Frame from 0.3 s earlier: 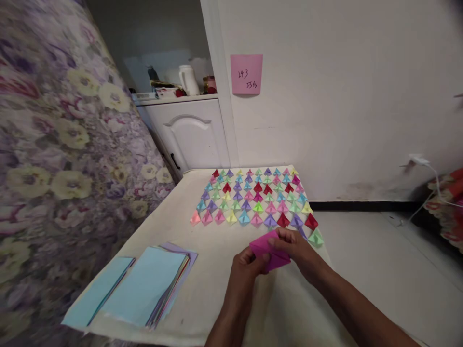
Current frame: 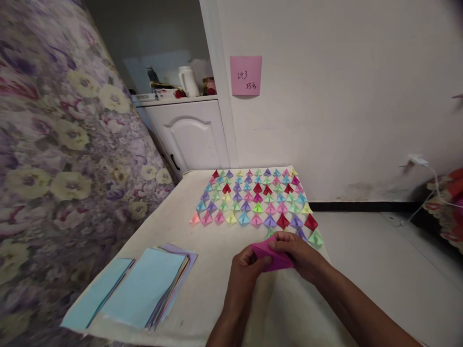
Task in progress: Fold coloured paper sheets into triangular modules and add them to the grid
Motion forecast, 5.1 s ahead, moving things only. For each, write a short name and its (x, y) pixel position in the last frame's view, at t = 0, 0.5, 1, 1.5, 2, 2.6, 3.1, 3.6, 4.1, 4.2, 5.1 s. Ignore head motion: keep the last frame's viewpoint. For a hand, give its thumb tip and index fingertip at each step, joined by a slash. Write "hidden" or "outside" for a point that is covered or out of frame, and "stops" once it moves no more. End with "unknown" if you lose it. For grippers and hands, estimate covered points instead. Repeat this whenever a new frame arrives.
magenta folded paper: (272, 255) (270, 257) (267, 260) (261, 253) (265, 254) (263, 249) (261, 246) (260, 245) (258, 249) (258, 249) (266, 247)
left hand: (273, 258)/(272, 250) (269, 256)/(257, 237) (265, 254)/(259, 255) (258, 247)/(255, 255) (256, 243)/(258, 259) (270, 255)/(269, 253) (263, 250)/(265, 249) (262, 249)/(263, 245) (267, 253)/(267, 246) (267, 253)/(267, 246) (262, 247)/(270, 241)
right hand: (270, 244)/(275, 248) (267, 251)/(261, 247) (265, 251)/(261, 250) (262, 254)/(266, 254) (265, 253)/(267, 252) (269, 250)/(270, 251) (271, 245)/(270, 239) (272, 245)/(269, 245) (268, 251)/(263, 251) (267, 252)/(262, 252) (271, 254)/(262, 253)

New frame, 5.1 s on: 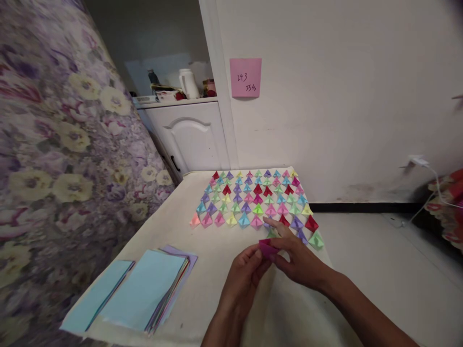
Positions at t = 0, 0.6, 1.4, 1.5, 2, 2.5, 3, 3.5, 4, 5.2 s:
left hand: (263, 249)/(270, 243) (260, 249)/(270, 249) (260, 250)/(259, 247) (259, 249)/(258, 248) (267, 253)/(264, 255) (270, 253)/(271, 263) (275, 262)/(276, 269) (274, 260)/(274, 265) (269, 254)/(269, 254) (267, 256)/(271, 258)
right hand: (272, 256)/(263, 256) (272, 257)/(266, 259) (267, 254)/(259, 248) (267, 255)/(259, 243) (267, 242)/(268, 246) (269, 245)/(271, 249) (267, 250)/(271, 255) (266, 252)/(271, 256) (271, 247)/(269, 241) (265, 251)/(260, 252)

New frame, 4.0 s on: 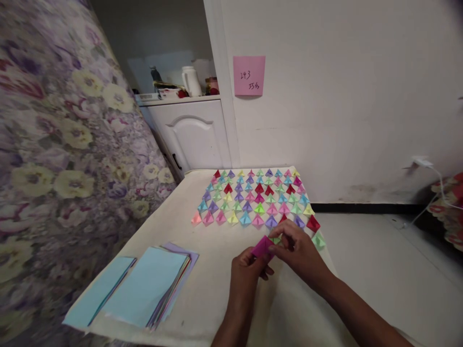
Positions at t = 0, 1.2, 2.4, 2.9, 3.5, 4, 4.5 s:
left hand: (270, 252)/(271, 253) (269, 255)/(273, 257) (249, 245)/(264, 257) (263, 251)/(265, 253) (262, 250)/(265, 253) (267, 255)/(269, 255) (268, 256)/(263, 257)
right hand: (272, 246)/(271, 240) (267, 250)/(261, 251) (275, 255)/(257, 251) (271, 246)/(267, 231) (264, 252)/(262, 241) (268, 243)/(271, 251) (266, 249)/(267, 253)

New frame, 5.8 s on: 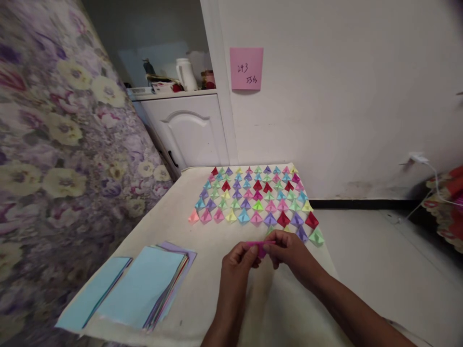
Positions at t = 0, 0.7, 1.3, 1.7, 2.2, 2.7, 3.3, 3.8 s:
left hand: (257, 247)/(261, 252) (258, 248)/(259, 243) (263, 250)/(263, 251) (263, 249)/(260, 251) (264, 251)/(262, 255) (262, 254)/(263, 255) (259, 248)/(264, 240) (259, 248)/(259, 250)

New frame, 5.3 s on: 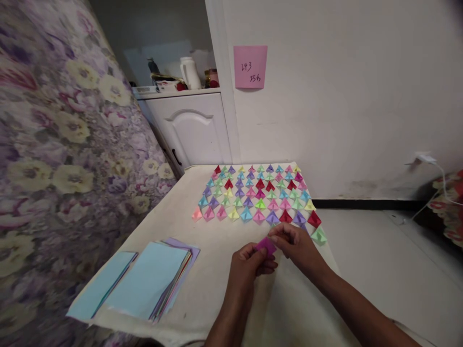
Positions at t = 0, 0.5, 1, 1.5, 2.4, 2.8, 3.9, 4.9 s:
left hand: (269, 247)/(270, 252) (269, 247)/(271, 251) (271, 248)/(273, 254) (269, 249)/(272, 252) (269, 251)/(275, 262) (265, 248)/(270, 257) (257, 241)/(262, 249) (267, 248)/(265, 252)
right hand: (272, 239)/(271, 239) (270, 243)/(271, 239) (269, 244)/(270, 245) (272, 248)/(269, 257) (272, 250)/(273, 252) (272, 247)/(272, 251) (268, 259)/(254, 255) (265, 252)/(268, 249)

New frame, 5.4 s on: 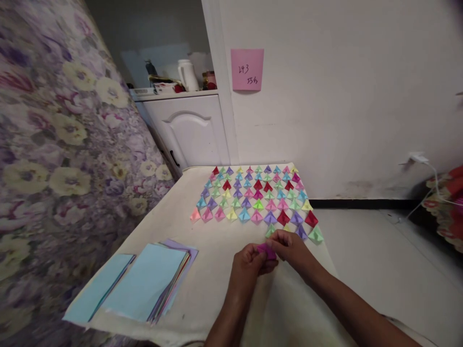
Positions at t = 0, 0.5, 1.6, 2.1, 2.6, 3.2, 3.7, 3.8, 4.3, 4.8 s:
magenta folded paper: (267, 252) (268, 252) (264, 251) (262, 248) (263, 248) (267, 247) (266, 241) stops
left hand: (270, 250)/(269, 253) (270, 252)/(270, 255) (266, 250)/(261, 254) (267, 249)/(263, 253) (266, 249)/(264, 251) (267, 249)/(267, 248) (267, 247)/(264, 250) (266, 247)/(264, 251) (258, 242)/(262, 248) (252, 242)/(254, 240)
right hand: (268, 242)/(273, 249) (268, 242)/(273, 246) (262, 242)/(270, 249) (265, 254)/(267, 251) (267, 252)/(268, 251) (270, 253)/(269, 252) (266, 247)/(268, 246) stops

